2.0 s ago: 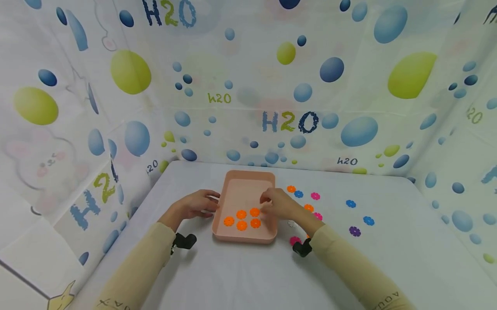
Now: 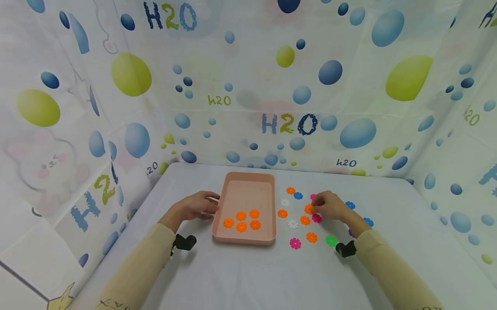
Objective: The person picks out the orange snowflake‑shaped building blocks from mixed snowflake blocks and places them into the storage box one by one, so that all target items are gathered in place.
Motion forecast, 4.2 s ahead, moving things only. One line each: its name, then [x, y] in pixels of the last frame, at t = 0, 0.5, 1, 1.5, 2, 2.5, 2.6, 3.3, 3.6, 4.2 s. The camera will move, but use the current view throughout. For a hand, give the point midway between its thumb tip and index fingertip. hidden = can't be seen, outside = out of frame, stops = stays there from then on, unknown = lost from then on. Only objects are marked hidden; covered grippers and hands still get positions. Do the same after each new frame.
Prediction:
orange snowflake block: [309, 209] [306, 208] [279, 203] [243, 205] [233, 208] stops
right hand: [305, 208] [301, 206] [276, 201] [240, 203] [230, 204] [227, 208] [227, 207] [232, 205] [247, 204] [281, 205]

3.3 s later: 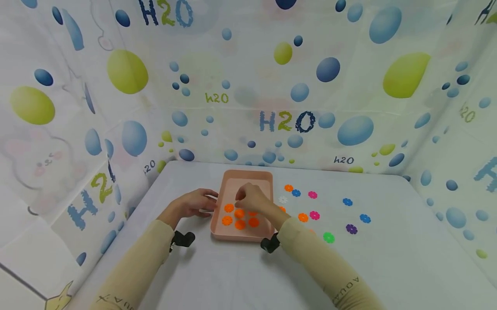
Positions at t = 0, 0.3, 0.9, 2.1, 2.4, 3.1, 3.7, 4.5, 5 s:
orange snowflake block: [303, 217] [303, 217] [303, 217] [302, 217] [302, 217] [292, 210] [265, 204] [246, 197] [244, 201]
right hand: [230, 203] [245, 202] [279, 203] [298, 217] [298, 216] [287, 208] [261, 202] [242, 195] [241, 199]

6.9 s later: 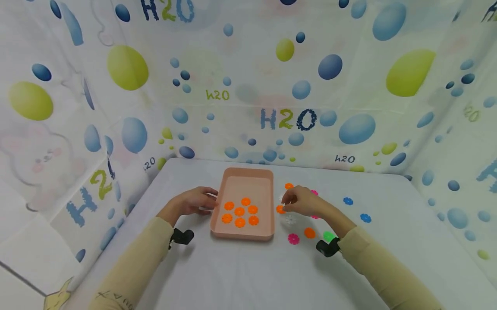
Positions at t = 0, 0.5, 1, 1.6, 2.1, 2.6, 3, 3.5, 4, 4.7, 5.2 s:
orange snowflake block: [310, 232] [310, 232] [310, 233] [310, 233] [294, 220] [261, 197] [242, 192] [234, 192] [234, 196] stops
right hand: [277, 207] [299, 224] [305, 234] [304, 231] [289, 217] [257, 196] [238, 191] [231, 190] [231, 193] [231, 195] [239, 189]

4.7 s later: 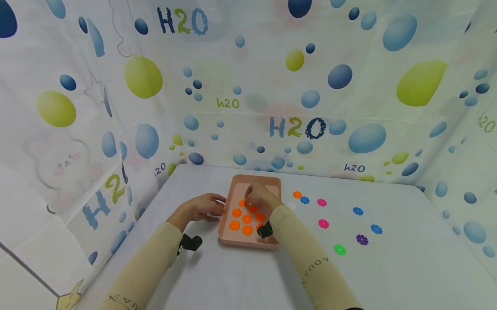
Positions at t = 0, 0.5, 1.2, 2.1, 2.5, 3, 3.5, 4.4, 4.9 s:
orange snowflake block: [297, 195] [297, 195] [297, 195] [297, 195] [297, 194] [297, 194] [294, 192] [271, 197] [260, 200]
right hand: [239, 201] [248, 195] [281, 197] [298, 191] [293, 194] [293, 193] [291, 189] [267, 194] [257, 197]

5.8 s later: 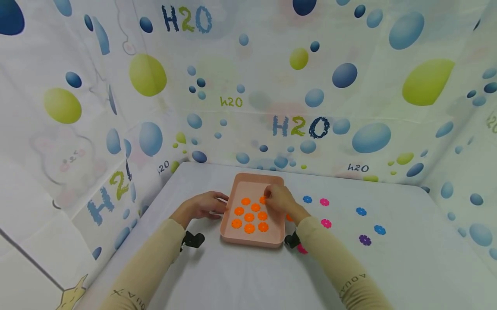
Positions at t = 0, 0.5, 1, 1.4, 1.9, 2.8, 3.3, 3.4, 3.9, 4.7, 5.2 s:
orange snowflake block: [290, 218] [290, 218] [290, 218] [291, 217] [291, 216] [291, 217] [291, 216] [291, 214] [281, 199] [251, 190] [254, 193]
right hand: [259, 199] [261, 195] [279, 202] [288, 214] [286, 217] [285, 218] [288, 214] [288, 212] [276, 197] [249, 189] [252, 192]

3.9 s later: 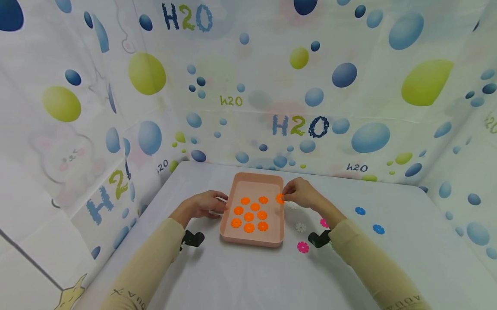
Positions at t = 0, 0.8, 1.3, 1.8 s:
orange snowflake block: [280, 199] [251, 189] [253, 192] [253, 193]
right hand: [276, 197] [248, 189] stops

